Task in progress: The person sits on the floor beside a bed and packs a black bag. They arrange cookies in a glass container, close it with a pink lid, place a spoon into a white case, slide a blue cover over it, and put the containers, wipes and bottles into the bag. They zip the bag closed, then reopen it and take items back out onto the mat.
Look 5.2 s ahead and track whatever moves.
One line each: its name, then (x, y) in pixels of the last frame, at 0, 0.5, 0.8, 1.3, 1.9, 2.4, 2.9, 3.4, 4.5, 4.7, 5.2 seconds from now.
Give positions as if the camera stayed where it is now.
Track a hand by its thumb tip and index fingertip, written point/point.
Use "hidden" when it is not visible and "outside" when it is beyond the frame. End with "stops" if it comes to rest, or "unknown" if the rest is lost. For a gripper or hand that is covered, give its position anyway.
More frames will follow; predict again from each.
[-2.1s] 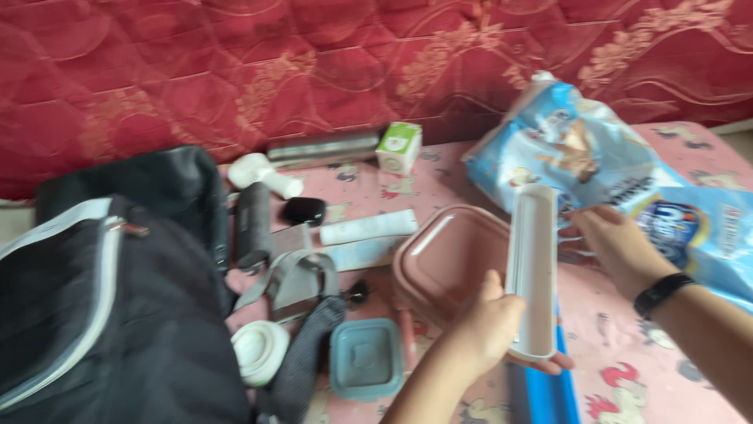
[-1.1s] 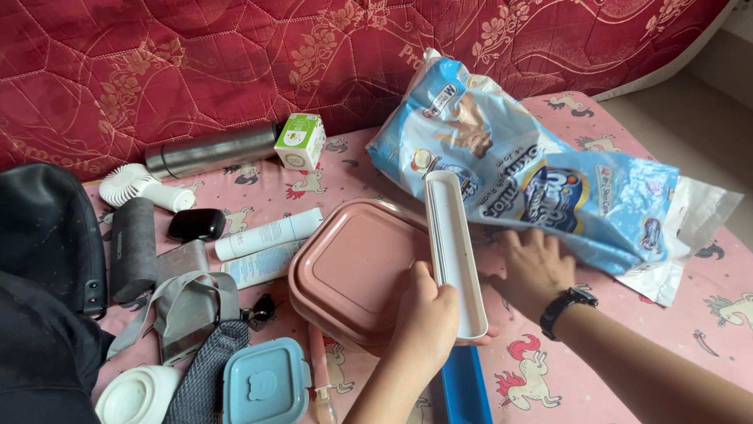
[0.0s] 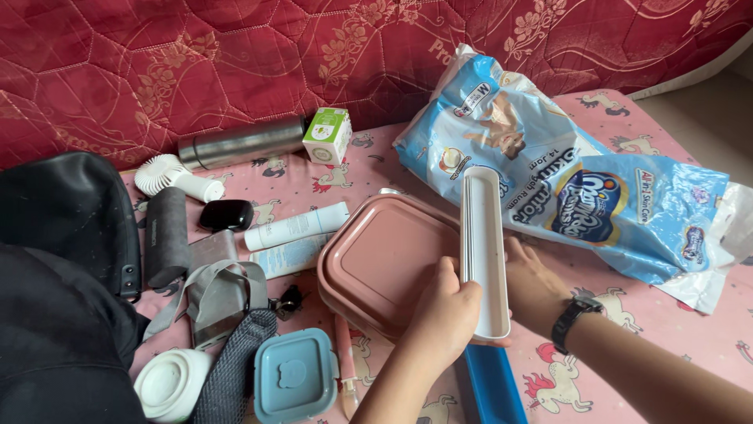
white cutlery case: (485, 253) (479, 253) (472, 251) (465, 251) (454, 245) (456, 246) (443, 240) (411, 225) (383, 241) (391, 240) (404, 250)
metal spoon: hidden hidden hidden hidden (405, 192) (432, 208) hidden hidden (386, 246) (397, 244) (403, 243)
left hand: (477, 282)/(476, 266) (464, 281)/(456, 263) (456, 281)/(455, 266) (449, 284)/(438, 264) (441, 274)/(439, 257) (441, 277)/(441, 262) (431, 270)/(439, 256) (399, 242)/(408, 247) (384, 256)/(383, 246) (389, 253)/(393, 244) (400, 242)/(405, 254)
right hand: (503, 296)/(483, 273) (476, 302)/(469, 279) (461, 323)/(454, 303) (474, 297)/(476, 288) (470, 297)/(459, 251) (484, 277)/(482, 254) (472, 281)/(467, 251) (479, 244)/(489, 228) (373, 221)/(369, 225) (375, 225)/(389, 220) (379, 228)/(388, 219)

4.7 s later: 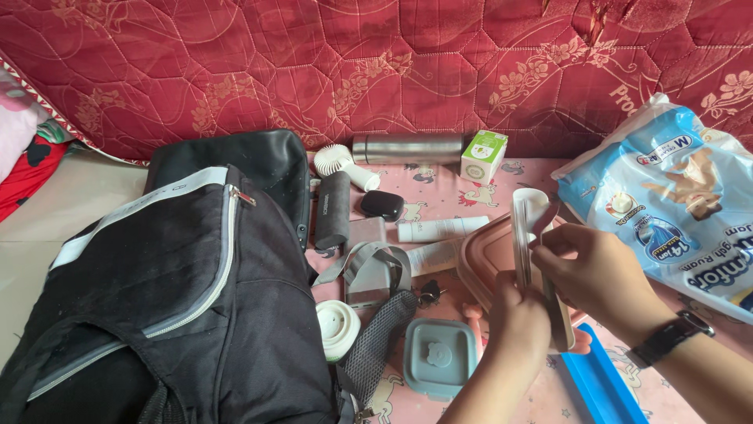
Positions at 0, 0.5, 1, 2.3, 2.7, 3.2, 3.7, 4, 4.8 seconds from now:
white cutlery case: (539, 269) (552, 282) (545, 265) (606, 282) (611, 288) (603, 309) (613, 332) (608, 340) (612, 335)
metal spoon: (549, 273) (555, 275) (549, 255) (611, 273) (614, 276) (601, 300) (611, 332) (607, 342) (613, 335)
blue case cover: (597, 377) (597, 377) (597, 377) (702, 369) (679, 294) (657, 250) (648, 241) (632, 256) (647, 243)
left hand: (536, 280)/(537, 274) (552, 273)/(548, 287) (548, 270)/(540, 274) (598, 305)/(606, 294) (597, 308)/(605, 300) (588, 329)/(596, 303) (596, 343)/(607, 316) (599, 347)/(600, 324) (600, 327)/(605, 320)
right hand: (533, 249)/(543, 249) (534, 254)/(541, 247) (598, 231)/(609, 218) (624, 300)/(652, 294) (650, 242)/(658, 228) (640, 186)/(665, 170) (620, 199)/(678, 168) (605, 213)/(671, 177) (631, 202)/(709, 171)

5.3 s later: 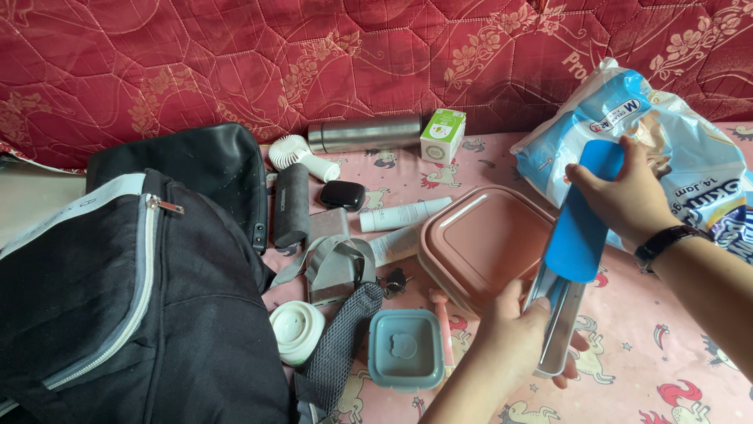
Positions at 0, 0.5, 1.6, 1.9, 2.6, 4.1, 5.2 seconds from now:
white cutlery case: (561, 294) (569, 317) (566, 324) (568, 326) (562, 316) (545, 320) (523, 299)
metal spoon: (559, 298) (571, 312) (552, 302) (572, 304) (559, 300) (544, 302) (520, 302)
blue case cover: (585, 212) (579, 227) (583, 216) (637, 202) (650, 200) (646, 185) (553, 223)
left hand: (541, 296)/(555, 284) (565, 314)/(567, 294) (584, 288)/(587, 292) (583, 320)/(574, 310) (560, 320)/(559, 322) (541, 313)/(550, 314) (506, 272)/(553, 287)
right hand: (567, 172)/(624, 139) (557, 188)/(608, 150) (590, 156)/(614, 136) (669, 137)/(689, 127) (692, 142)/(712, 139) (679, 160)/(675, 160) (578, 190)/(594, 172)

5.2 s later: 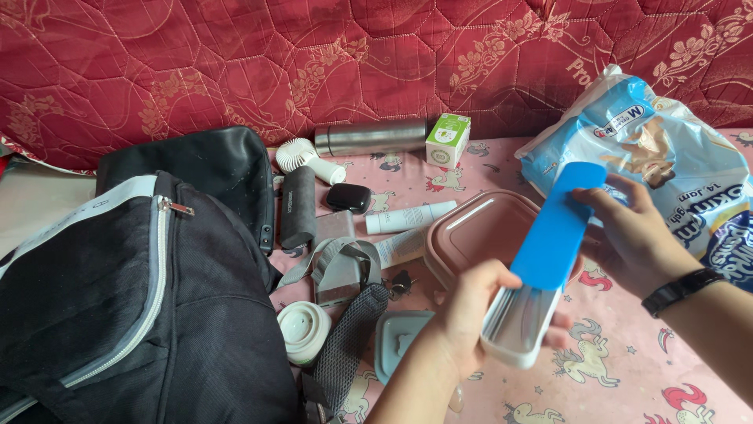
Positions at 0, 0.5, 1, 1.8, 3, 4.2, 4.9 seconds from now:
white cutlery case: (529, 300) (530, 279) (529, 282) (538, 266) (525, 259) hidden hidden
blue case cover: (559, 226) (543, 236) (540, 248) (544, 245) (532, 245) (491, 231) (496, 272)
left hand: (512, 274)/(560, 289) (504, 251)/(547, 258) (505, 263)/(541, 259) (518, 270)/(520, 248) (477, 246)/(491, 235) (396, 209)/(410, 221) (413, 212)/(415, 215)
right hand: (584, 194)/(599, 176) (576, 196)/(586, 188) (567, 198)/(558, 188) (572, 191)/(565, 184) (577, 194)/(565, 192) (551, 208)/(537, 224) (478, 259)/(471, 276)

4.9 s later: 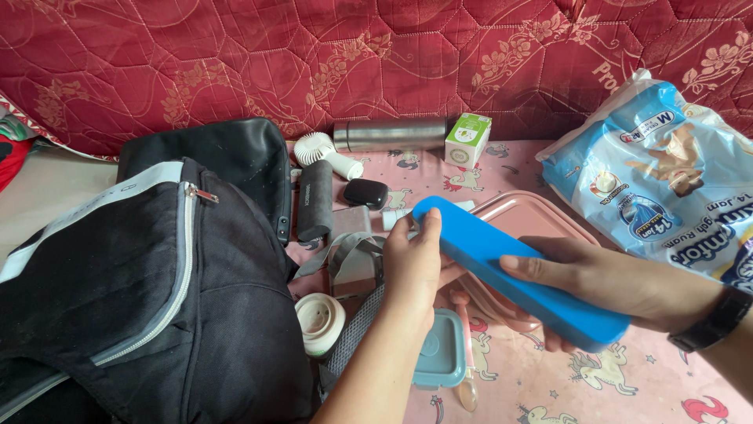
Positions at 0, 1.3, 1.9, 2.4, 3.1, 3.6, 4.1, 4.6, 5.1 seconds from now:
blue case cover: (518, 274) (474, 321) (427, 337) (381, 335) (404, 269) (373, 173) (374, 108) (377, 12) outside
black backpack with grey zippers: (159, 302) (159, 302) (159, 302) (142, 371) (91, 400) (101, 339) outside (97, 244) outside
left hand: (434, 210)/(435, 214) (439, 341)/(398, 322) outside/(319, 368) (291, 405)/(285, 366) outside/(115, 420) outside outside outside (1, 229)/(12, 188)
right hand: (502, 259)/(492, 276) (455, 288)/(457, 309) (400, 300)/(403, 315) (348, 301)/(359, 303) (360, 267)/(375, 270) (347, 238)/(364, 235) unknown

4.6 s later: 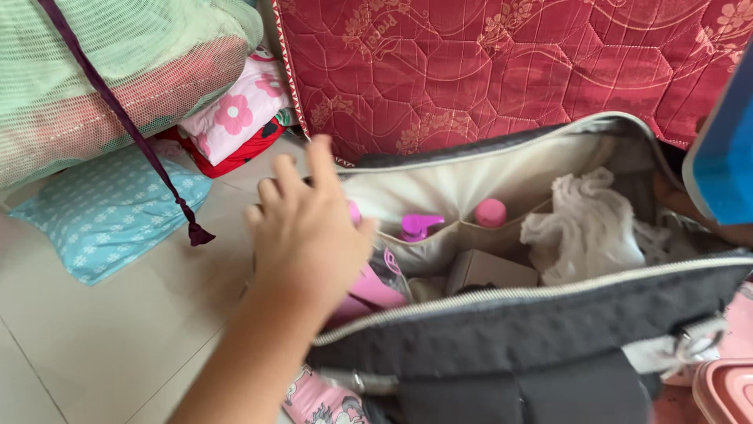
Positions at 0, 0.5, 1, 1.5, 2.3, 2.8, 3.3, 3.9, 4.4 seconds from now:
blue case cover: (727, 147) (693, 134) (488, 290) (413, 284) (488, 285) (511, 289) (438, 276) (432, 271) (494, 221)
black backpack with grey zippers: (518, 289) (510, 286) (460, 267) (381, 230) (356, 232) (362, 230) (370, 241) (378, 242) (407, 249)
left hand: (368, 209)/(315, 142) (387, 230)/(393, 201) (361, 237)/(367, 219) (368, 247)/(361, 208) (360, 260)/(362, 241) (373, 278)/(376, 231) (371, 283)/(379, 233) (375, 295)/(375, 268) (365, 267)/(355, 270)
right hand: (614, 219)/(609, 201) (619, 179)/(587, 148) (487, 272)/(474, 289) (412, 282)/(402, 296) (465, 263)/(462, 218) (488, 286)/(486, 272) (460, 302)/(417, 245) (439, 299)/(416, 252) (460, 261)/(422, 197)

